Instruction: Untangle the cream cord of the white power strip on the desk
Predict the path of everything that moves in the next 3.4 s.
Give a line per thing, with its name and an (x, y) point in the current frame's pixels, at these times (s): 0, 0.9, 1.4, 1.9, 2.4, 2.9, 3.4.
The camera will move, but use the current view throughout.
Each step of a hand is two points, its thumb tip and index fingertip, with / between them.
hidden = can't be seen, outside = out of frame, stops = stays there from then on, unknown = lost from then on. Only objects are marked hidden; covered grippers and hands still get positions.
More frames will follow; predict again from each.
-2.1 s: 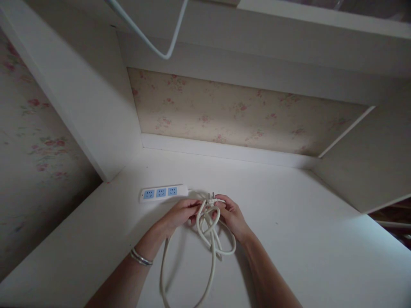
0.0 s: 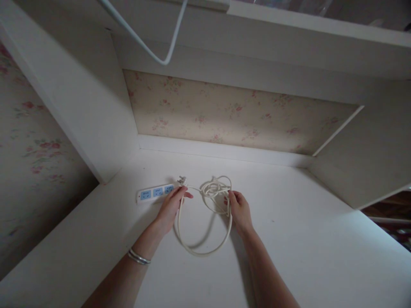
white power strip with cream cord: (211, 193) (208, 190) (204, 188) (208, 188) (219, 188) (212, 188) (207, 189)
left hand: (187, 188)/(189, 192) (184, 185)/(183, 187) (187, 189)/(187, 184) (208, 218)/(213, 206) (212, 225)/(209, 224) (208, 212)/(206, 216) (208, 216)/(207, 217)
right hand: (230, 192)/(228, 193) (231, 195)/(228, 200) (200, 228)/(197, 217) (235, 195)/(224, 200) (265, 191)/(247, 189) (227, 200)/(218, 202) (228, 207)/(219, 202)

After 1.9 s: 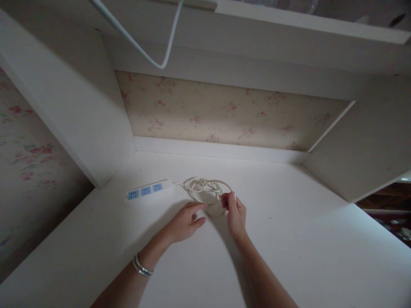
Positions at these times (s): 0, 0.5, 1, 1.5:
white power strip with cream cord: (204, 187) (215, 187) (208, 188) (204, 189)
left hand: (205, 218)/(210, 206) (210, 225)/(206, 224) (205, 212)/(203, 216) (205, 216)/(204, 217)
right hand: (231, 193)/(221, 199) (260, 189)/(243, 187) (223, 199)/(214, 202) (224, 206)/(215, 201)

